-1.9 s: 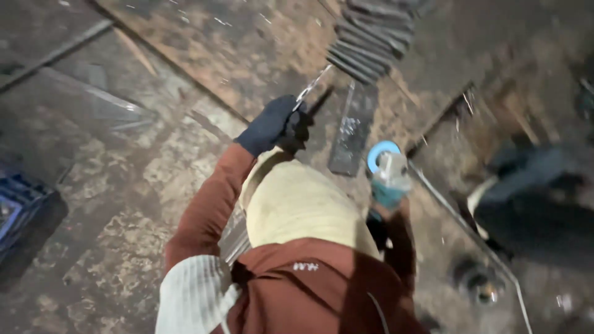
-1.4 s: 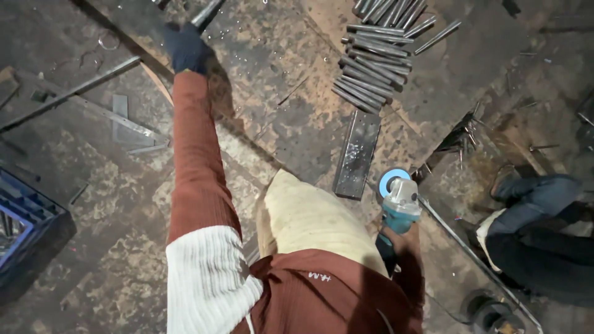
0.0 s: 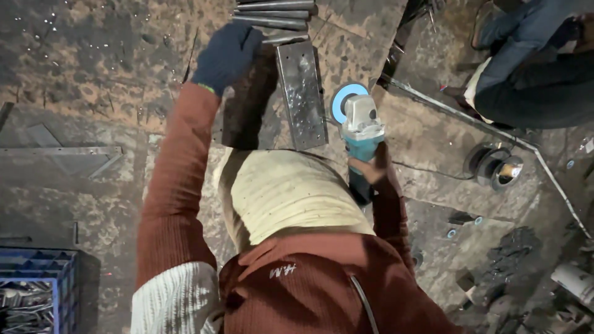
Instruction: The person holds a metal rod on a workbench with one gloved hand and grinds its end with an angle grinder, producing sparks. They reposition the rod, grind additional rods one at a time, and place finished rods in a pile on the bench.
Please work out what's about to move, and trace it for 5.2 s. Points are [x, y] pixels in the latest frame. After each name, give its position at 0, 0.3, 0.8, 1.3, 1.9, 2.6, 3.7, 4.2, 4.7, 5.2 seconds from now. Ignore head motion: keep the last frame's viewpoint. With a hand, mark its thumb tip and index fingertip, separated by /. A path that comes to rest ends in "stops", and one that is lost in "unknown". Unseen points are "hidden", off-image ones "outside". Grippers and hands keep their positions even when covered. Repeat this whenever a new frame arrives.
angle grinder with blue disc: [362, 139] [367, 138] [366, 130] [360, 120] [336, 126] [348, 115] [330, 130] [332, 130] [337, 129] [343, 127]
short steel rod: [274, 39] [289, 61] [307, 109] [305, 114] [295, 118] [299, 116] [291, 121] [289, 121] [291, 120] [294, 121]
left hand: [259, 33]/[252, 36] [263, 70]/[263, 79] [290, 119]/[289, 127] [293, 127]/[292, 123] [291, 126]/[289, 123] [291, 125]/[290, 126] [289, 129]/[289, 123] [288, 127]/[288, 128] [287, 128]/[287, 127] [287, 126]/[288, 138]
right hand: [351, 161]/[365, 135] [354, 161]/[369, 135] [355, 154]/[366, 132] [350, 144]/[358, 116] [331, 150]/[338, 112] [339, 139]/[347, 110] [325, 154]/[328, 114] [328, 156]/[333, 121] [330, 154]/[332, 121] [336, 149]/[340, 118]

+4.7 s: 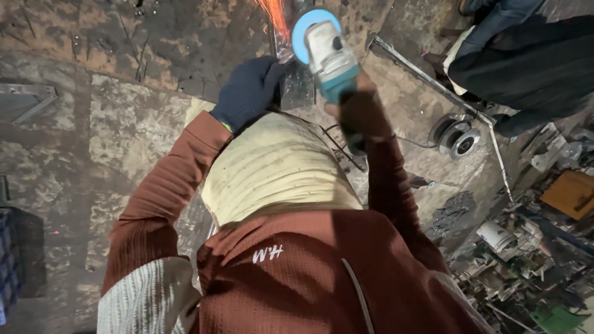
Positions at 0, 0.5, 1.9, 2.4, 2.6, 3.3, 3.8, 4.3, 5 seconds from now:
angle grinder with blue disc: [337, 77] [343, 76] [331, 82] [332, 86] [355, 70] [341, 76] [375, 60] [367, 65] [356, 63]
left hand: [281, 68]/[279, 67] [282, 66]/[279, 82] [284, 69]/[283, 71] [283, 68]/[281, 71] [281, 67]/[278, 89] [281, 69]/[281, 77] [279, 71]/[276, 75] stops
right hand: [326, 106]/[333, 67] [332, 101]/[341, 65] [321, 111]/[332, 62] [323, 113]/[332, 75] [342, 94]/[351, 65] [329, 105]/[333, 66] [330, 103]/[341, 64] [345, 96]/[360, 63] [347, 93]/[360, 61]

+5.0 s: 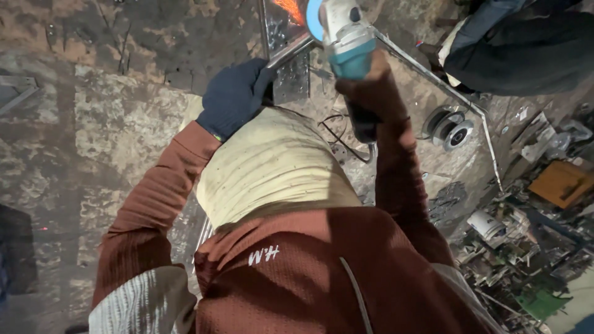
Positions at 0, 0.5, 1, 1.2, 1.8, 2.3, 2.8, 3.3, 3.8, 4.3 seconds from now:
angle grinder with blue disc: [352, 56] [346, 62] [349, 63] [366, 55] [327, 96] [327, 90] [325, 91] [323, 95] [329, 92] [328, 97]
left hand: [271, 71]/[270, 73] [276, 74]/[269, 72] [276, 69]/[274, 70] [275, 67]/[273, 71] [283, 90]/[272, 68] [278, 66]/[269, 70] stops
right hand: [343, 87]/[356, 54] [338, 93]/[339, 53] [340, 94]/[342, 56] [341, 106]/[346, 75] [317, 122]/[323, 94] [315, 116]/[323, 86] [313, 116]/[324, 80] [315, 122]/[324, 84] [318, 118]/[330, 86] [318, 125]/[328, 89]

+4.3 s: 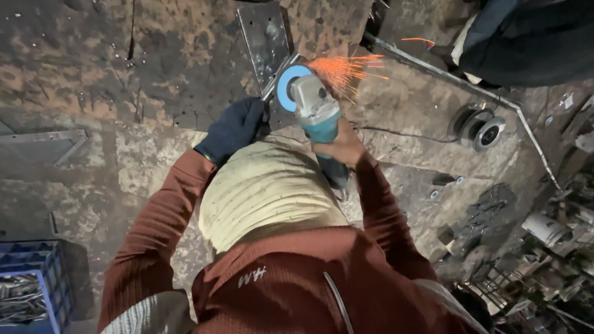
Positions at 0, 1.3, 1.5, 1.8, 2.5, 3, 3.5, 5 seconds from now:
angle grinder with blue disc: [320, 121] [328, 84] [343, 67] [315, 93] [351, 82] [344, 80] [316, 87] [309, 87]
short steel rod: [273, 85] [271, 91] [274, 87] [267, 93] [266, 75] [267, 82] [264, 88] [265, 90]
left hand: [260, 104]/[264, 118] [259, 106]/[263, 118] [260, 106]/[263, 118] [257, 102]/[262, 117] [244, 95]/[246, 92] [257, 103]/[256, 106] [259, 102]/[255, 99] [264, 117]/[258, 107]
right hand: [314, 148]/[320, 113] [330, 113]/[330, 84] [338, 99]/[356, 70] [316, 122]/[310, 84] [340, 110]/[352, 80] [336, 111]/[349, 80] [317, 115]/[321, 81] [303, 111]/[310, 77]

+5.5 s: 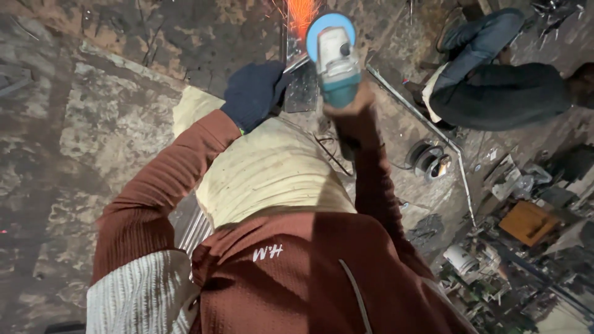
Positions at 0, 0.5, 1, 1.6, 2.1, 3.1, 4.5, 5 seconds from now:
angle grinder with blue disc: [339, 82] [330, 89] [332, 90] [344, 70] [337, 72] [322, 86] [368, 85] [336, 104]
short steel rod: [295, 65] [291, 70] [289, 69] [295, 62] [293, 63] [286, 72] [312, 51] [305, 52]
right hand: [324, 105]/[340, 85] [322, 111]/[335, 75] [323, 109]/[340, 73] [333, 97]/[351, 70] [327, 99]/[342, 67] [320, 112]/[326, 78] [351, 100]/[364, 79] [328, 131]/[338, 95]

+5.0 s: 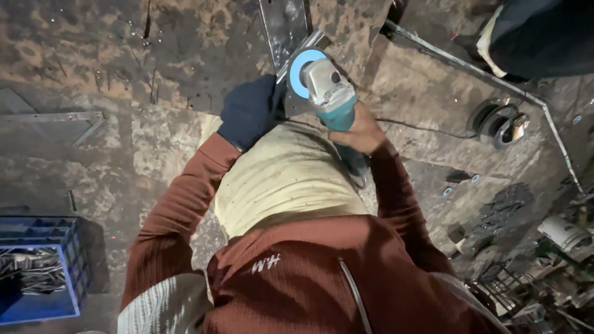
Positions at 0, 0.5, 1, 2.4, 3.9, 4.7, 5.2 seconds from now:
angle grinder with blue disc: [335, 107] [342, 100] [334, 109] [343, 97] [347, 93] [341, 99] [343, 97]
right hand: [331, 136]/[335, 97] [332, 126]/[339, 94] [329, 134]/[330, 96] [335, 124]/[344, 89] [339, 122]/[354, 88] [335, 127]/[331, 106] [339, 125]/[332, 110]

